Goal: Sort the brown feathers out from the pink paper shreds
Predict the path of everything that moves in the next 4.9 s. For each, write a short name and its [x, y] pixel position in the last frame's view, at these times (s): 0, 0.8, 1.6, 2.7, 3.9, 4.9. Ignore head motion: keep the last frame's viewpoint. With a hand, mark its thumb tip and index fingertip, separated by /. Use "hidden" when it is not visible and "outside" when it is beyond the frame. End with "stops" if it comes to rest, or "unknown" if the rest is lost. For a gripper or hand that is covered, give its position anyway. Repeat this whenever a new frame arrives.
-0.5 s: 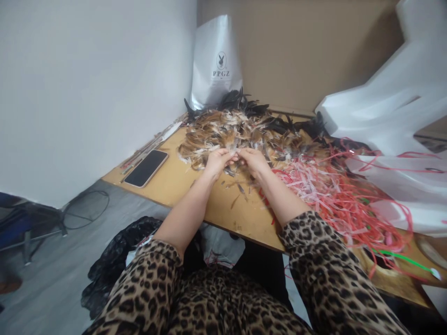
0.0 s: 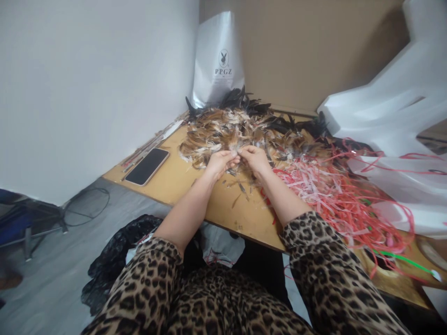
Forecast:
left hand: [237, 154]/[237, 154] [230, 149]/[230, 150] [235, 153]/[235, 153] [238, 153]/[238, 155] [230, 150]/[229, 151] [236, 156]/[236, 155]
right hand: [238, 150]/[240, 152] [235, 168]/[235, 170] [244, 150]/[246, 150] [239, 149]/[240, 152] [241, 155]/[241, 156] [241, 154]/[238, 154]

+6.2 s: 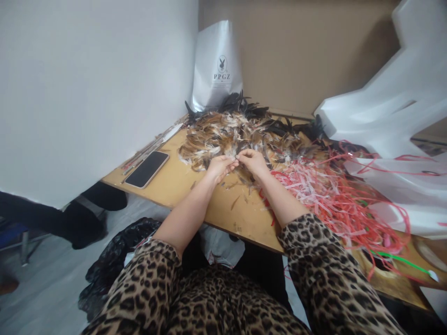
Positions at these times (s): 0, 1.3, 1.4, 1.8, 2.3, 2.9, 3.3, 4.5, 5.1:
dark brown feather: hidden hidden hidden hidden hidden [242, 160] [237, 146] [234, 145] [233, 148]
right hand: [236, 156]/[238, 157] [235, 155]/[243, 161] [235, 155]/[243, 162] [235, 154]/[241, 162] [238, 174]/[239, 174] [248, 169]/[247, 169] [244, 147]/[246, 149] [236, 150]/[238, 152] [234, 152]/[237, 154]

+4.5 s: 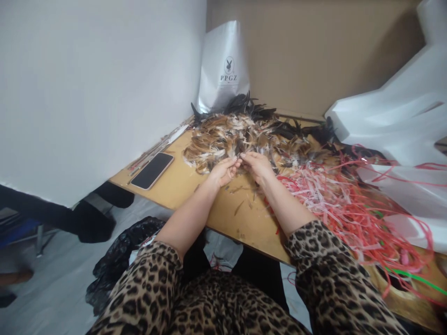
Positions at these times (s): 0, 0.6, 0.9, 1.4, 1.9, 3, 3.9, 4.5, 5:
bunch of brown feathers: [232, 151] [233, 152] [233, 150] [224, 149] [227, 149] [232, 151] [231, 151] [231, 150] [204, 139]
left hand: [236, 160]/[237, 158] [242, 162]/[242, 163] [238, 159]/[238, 160] [229, 154]/[229, 154] [232, 155]/[232, 156] [240, 159]/[240, 160] [235, 158]/[237, 156] [236, 158]/[237, 157] [208, 142]/[208, 144]
right hand: [241, 154]/[243, 157] [239, 157]/[242, 158] [242, 155]/[243, 156] [239, 165]/[240, 166] [246, 157]/[243, 158] [242, 154]/[247, 160] [236, 164]/[236, 155] [237, 161]/[238, 157] [225, 153]/[224, 152]

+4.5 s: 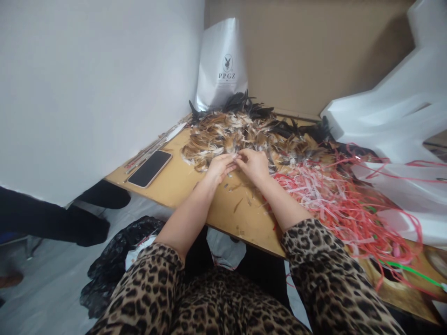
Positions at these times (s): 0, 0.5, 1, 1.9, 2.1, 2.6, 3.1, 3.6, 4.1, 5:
bunch of brown feathers: [230, 148] [203, 136] [202, 136] [230, 146] [234, 148] [235, 149] [234, 148] [235, 149] [234, 149] [227, 146]
light brown feather: hidden [221, 146] [223, 143] [249, 148] [245, 148] hidden hidden hidden hidden hidden
left hand: [236, 155]/[237, 155] [207, 140]/[208, 141] [209, 140]/[210, 141] [233, 153]/[234, 153] [238, 156]/[239, 156] [242, 158]/[241, 161] [239, 157]/[240, 158] [242, 158]/[241, 160] [242, 158]/[241, 162] [232, 151]/[231, 152]
right hand: [237, 158]/[238, 154] [225, 150]/[223, 149] [227, 151]/[228, 154] [245, 156]/[250, 157] [244, 154]/[249, 157] [242, 155]/[244, 158] [241, 153]/[240, 158] [242, 153]/[244, 158] [242, 154]/[242, 156] [244, 174]/[245, 175]

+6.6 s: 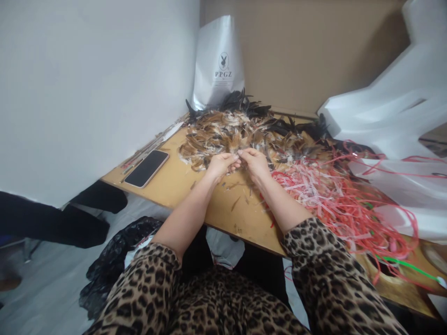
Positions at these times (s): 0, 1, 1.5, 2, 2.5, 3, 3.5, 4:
bunch of brown feathers: [231, 147] [222, 142] [230, 146] [230, 146] [221, 141] [219, 140] [227, 147] [232, 148]
left hand: [240, 156]/[239, 159] [227, 148]/[227, 149] [235, 154]/[236, 155] [239, 155]/[237, 159] [225, 146]/[225, 150] [223, 145]/[223, 148] [232, 152]/[232, 154] [240, 156]/[238, 158]
right hand: [239, 151]/[241, 154] [239, 158]/[240, 161] [238, 152]/[239, 156] [238, 151]/[239, 155] [232, 166]/[232, 169] [232, 163]/[234, 166] [240, 153]/[245, 157] [239, 154]/[240, 156]

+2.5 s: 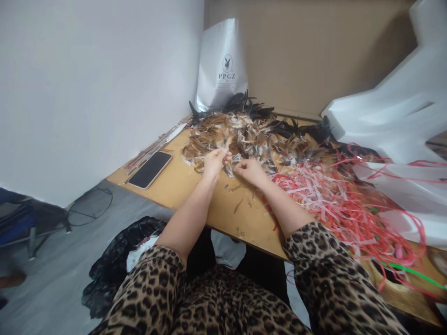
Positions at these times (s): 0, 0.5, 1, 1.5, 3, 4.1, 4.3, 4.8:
bunch of brown feathers: [225, 143] [222, 142] [231, 150] [236, 150] [238, 154] [242, 154] [241, 154] [230, 147]
left hand: [228, 149]/[229, 152] [227, 148]/[226, 151] [235, 154]/[235, 157] [243, 158]/[242, 161] [245, 162]/[244, 166] [247, 166]/[247, 169] [247, 165]/[246, 168] [235, 153]/[235, 156]
right hand: [235, 169]/[235, 171] [236, 166]/[237, 168] [244, 156]/[248, 160] [243, 157]/[243, 158] [244, 158]/[244, 162] [244, 158]/[247, 164] [243, 159]/[246, 163] [249, 159]/[248, 161]

